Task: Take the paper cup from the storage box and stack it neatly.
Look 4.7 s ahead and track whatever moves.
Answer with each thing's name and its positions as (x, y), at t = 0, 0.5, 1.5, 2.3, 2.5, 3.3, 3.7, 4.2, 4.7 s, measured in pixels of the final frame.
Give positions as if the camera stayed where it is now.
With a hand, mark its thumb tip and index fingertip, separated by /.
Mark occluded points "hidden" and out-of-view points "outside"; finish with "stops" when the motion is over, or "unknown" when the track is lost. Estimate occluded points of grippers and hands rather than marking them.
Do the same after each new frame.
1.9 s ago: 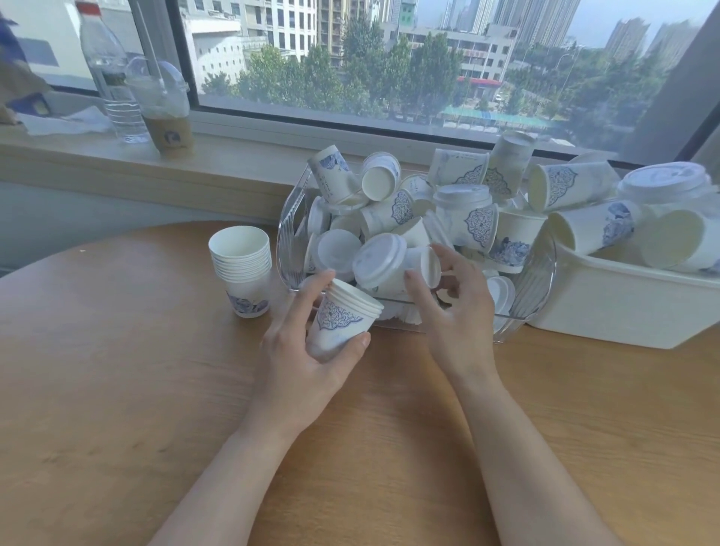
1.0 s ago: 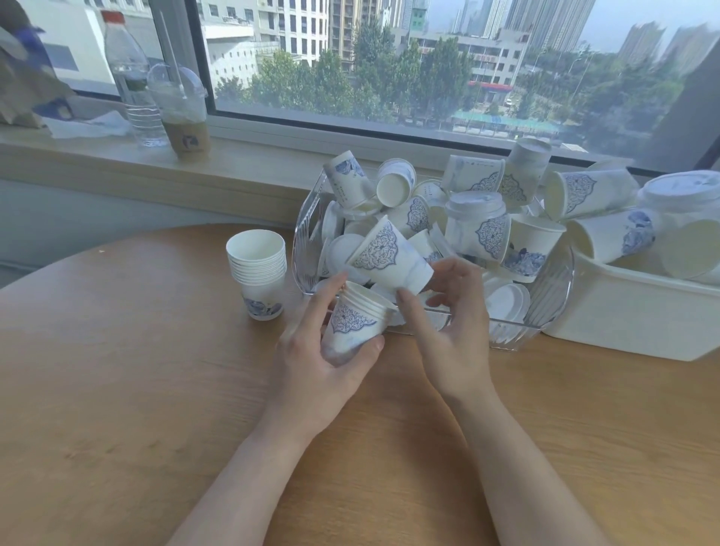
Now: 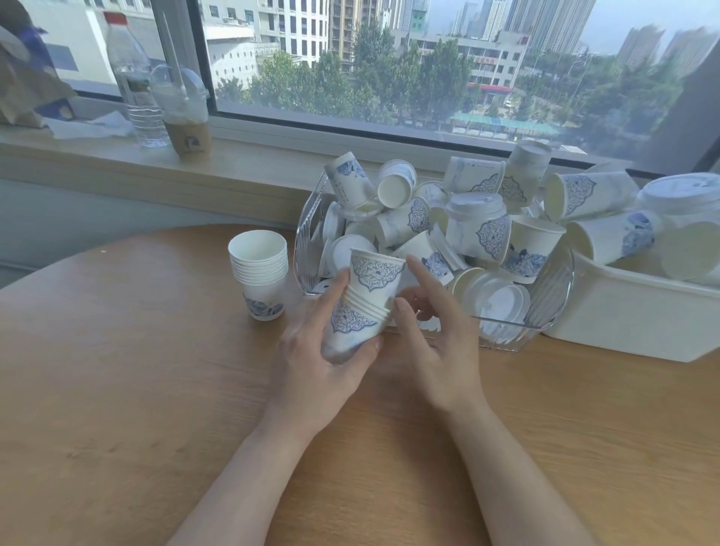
stack of blue-patterned paper cups: (354, 322) (340, 312) (336, 304) (337, 310) (333, 309) (327, 298) (330, 300) (334, 301) (356, 322)
blue-patterned paper cup: (375, 275) (349, 282) hidden hidden hidden hidden hidden hidden hidden
blue-patterned paper cup: (396, 184) (396, 184) (397, 167) (343, 252) (338, 257) hidden hidden hidden hidden
blue-patterned paper cup: (350, 181) (350, 181) (350, 181) (350, 181) (350, 181) (348, 181) (352, 183) (359, 172) (382, 262)
left hand: (376, 343)/(345, 272) (365, 326)/(328, 269) (361, 320)/(314, 264) (362, 321)/(316, 257) (358, 317)/(313, 258) (352, 311)/(306, 258) (354, 312)/(306, 262) (357, 318)/(310, 261) (381, 343)/(348, 273)
right hand: (401, 300)/(412, 257) (388, 305)/(377, 291) (393, 180)/(409, 149) (369, 263)/(380, 208) (366, 269)/(368, 228) (346, 194)/(347, 154) (337, 184)/(344, 168) (356, 180)/(376, 140) (395, 297)/(419, 280)

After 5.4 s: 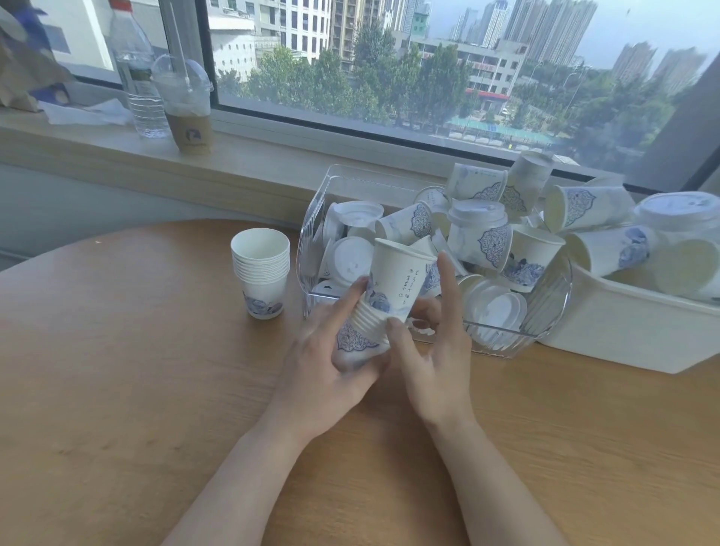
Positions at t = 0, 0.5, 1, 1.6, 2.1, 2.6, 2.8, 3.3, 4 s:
stack of blue-patterned paper cups: (362, 332) (362, 333) (355, 325) (351, 314) (348, 313) (361, 322) (360, 322) (360, 329) (341, 310)
blue-patterned paper cup: (397, 278) (392, 279) (377, 281) hidden hidden hidden hidden hidden hidden
blue-patterned paper cup: (431, 267) (431, 267) (431, 267) (431, 267) (415, 264) (412, 257) (400, 257) (384, 271) (351, 277)
left hand: (388, 354)/(363, 279) (387, 356)/(363, 279) (380, 341)/(349, 271) (376, 339)/(344, 272) (373, 337)/(338, 270) (382, 346)/(353, 277) (380, 348)/(350, 276) (381, 354)/(354, 272) (364, 328)/(318, 260)
right hand: (392, 317)/(443, 257) (394, 317)/(432, 257) (391, 321)/(413, 273) (436, 281)/(444, 268) (414, 286)/(442, 263) (415, 280)/(441, 266) (415, 283)/(428, 263) (395, 303)/(418, 244) (386, 300)/(380, 275)

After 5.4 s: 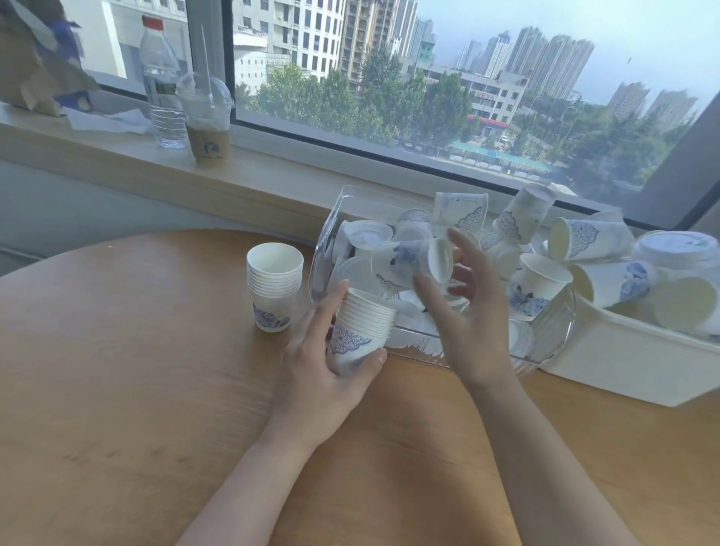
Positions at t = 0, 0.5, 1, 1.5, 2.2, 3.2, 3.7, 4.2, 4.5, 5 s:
stack of blue-patterned paper cups: (359, 331) (375, 348) (381, 361) (369, 345) (299, 313) (245, 296) (234, 295) (248, 301) stops
blue-patterned paper cup: (412, 262) (411, 289) (404, 302) (379, 301) hidden hidden hidden hidden hidden hidden
left hand: (382, 354)/(346, 282) (392, 371)/(371, 297) (398, 386)/(383, 302) (388, 366)/(356, 286) (318, 332)/(268, 266) (266, 317)/(206, 262) (259, 312)/(187, 264) (344, 320)/(308, 268) (405, 337)/(387, 293) (409, 357)/(395, 309)
right hand: (420, 273)/(450, 232) (430, 321)/(451, 310) (435, 320)/(450, 298) (422, 326)/(417, 304) (365, 343)/(365, 307) (363, 345)/(361, 312) (363, 344)/(361, 313) (425, 314)/(426, 293) (469, 305)/(485, 269) (462, 313)/(467, 290)

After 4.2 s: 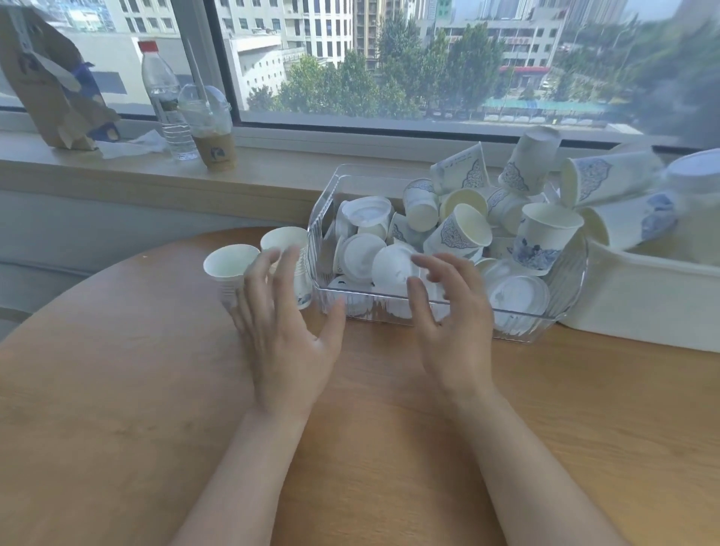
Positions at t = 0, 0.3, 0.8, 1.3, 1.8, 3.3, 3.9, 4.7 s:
blue-patterned paper cup: (457, 233) (457, 233) (455, 239) (397, 262) (385, 297) (391, 303) (397, 308) (397, 310)
blue-patterned paper cup: (544, 239) (544, 239) (544, 239) (544, 239) (556, 234) (399, 282) hidden hidden
left hand: (335, 295)/(292, 250) (399, 305)/(377, 264) (408, 324)/(389, 279) (407, 306)/(362, 264) (405, 304)/(367, 268) (413, 313)/(376, 264) (418, 320)/(385, 266) (420, 322)/(389, 269)
right hand: (416, 280)/(415, 259) (467, 266)/(481, 227) (462, 276)/(466, 251) (429, 273)/(421, 274) (492, 250)/(514, 206) (445, 280)/(440, 273) (467, 284)/(454, 275) (488, 266)/(483, 264)

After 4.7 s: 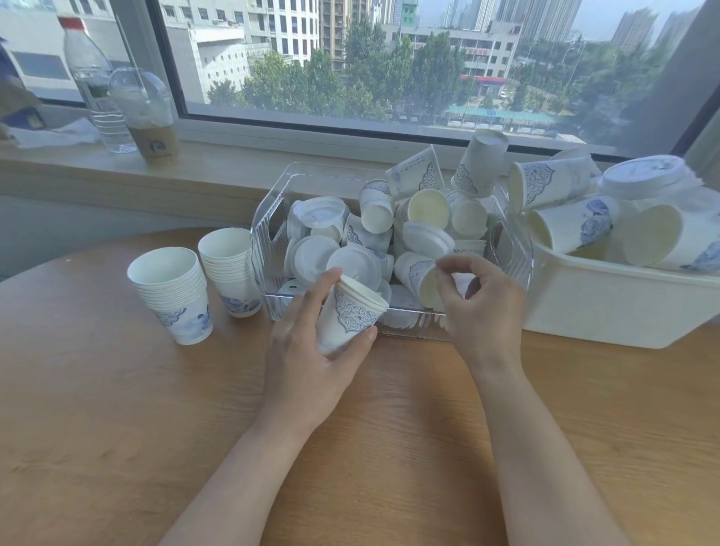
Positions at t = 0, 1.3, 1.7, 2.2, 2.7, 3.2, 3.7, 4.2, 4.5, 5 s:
blue-patterned paper cup: (348, 316) (347, 318) (347, 316) (343, 317) (332, 310) (338, 309) (342, 309) (349, 314) (347, 319) (337, 307)
blue-patterned paper cup: (421, 278) (417, 270) (415, 250) (363, 277) (340, 280) hidden hidden hidden hidden hidden
blue-patterned paper cup: (426, 211) (426, 211) (426, 211) (426, 211) (426, 211) (420, 210) (390, 226) (360, 266) (347, 286) hidden
blue-patterned paper cup: (415, 173) (415, 173) (415, 173) (415, 173) (415, 173) (415, 173) (415, 173) (415, 173) (415, 173) (416, 191)
left hand: (370, 329)/(338, 274) (369, 328)/(337, 271) (368, 329)/(335, 272) (363, 325)/(332, 270) (354, 316)/(318, 266) (358, 316)/(320, 263) (364, 317)/(322, 263) (370, 322)/(337, 264) (372, 325)/(338, 265) (358, 312)/(317, 256)
right hand: (440, 269)/(435, 267) (424, 278)/(418, 262) (440, 257)/(450, 243) (397, 281)/(385, 273) (403, 263)/(406, 238) (407, 222)/(436, 174) (412, 235)/(438, 189) (387, 279)/(389, 235) (362, 302)/(362, 262) (426, 203)/(446, 173)

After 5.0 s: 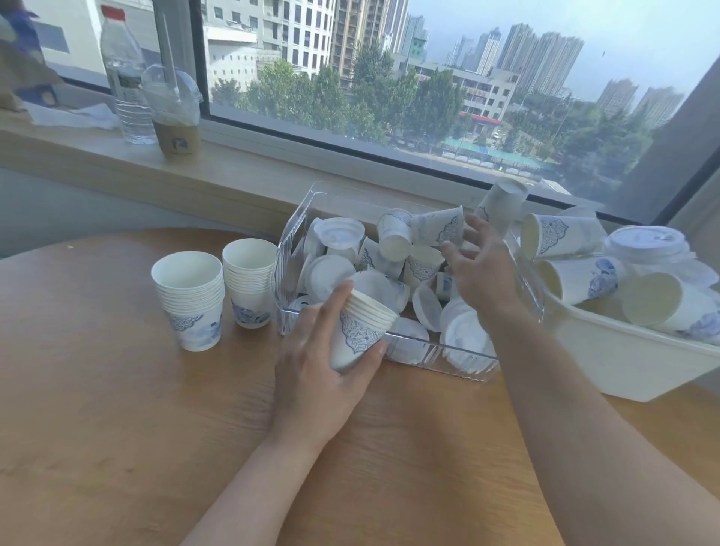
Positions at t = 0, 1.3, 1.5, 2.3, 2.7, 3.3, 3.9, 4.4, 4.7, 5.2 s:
blue-patterned paper cup: (439, 227) (369, 299) hidden hidden hidden hidden hidden hidden hidden hidden
blue-patterned paper cup: (395, 234) (395, 234) (395, 234) (405, 248) (384, 269) (370, 295) hidden hidden hidden hidden
blue-patterned paper cup: (423, 265) (423, 265) (423, 265) (423, 265) (423, 265) (423, 265) (421, 264) (423, 256) (398, 245) (379, 277)
right hand: (446, 239)/(466, 213) (398, 314)/(386, 315) (402, 290)/(398, 268) (409, 230)/(427, 244) (395, 264)/(402, 251) (376, 303)/(380, 280) (413, 262)/(419, 242) (430, 265)/(432, 250) (424, 251)/(419, 247) (412, 281)/(404, 286)

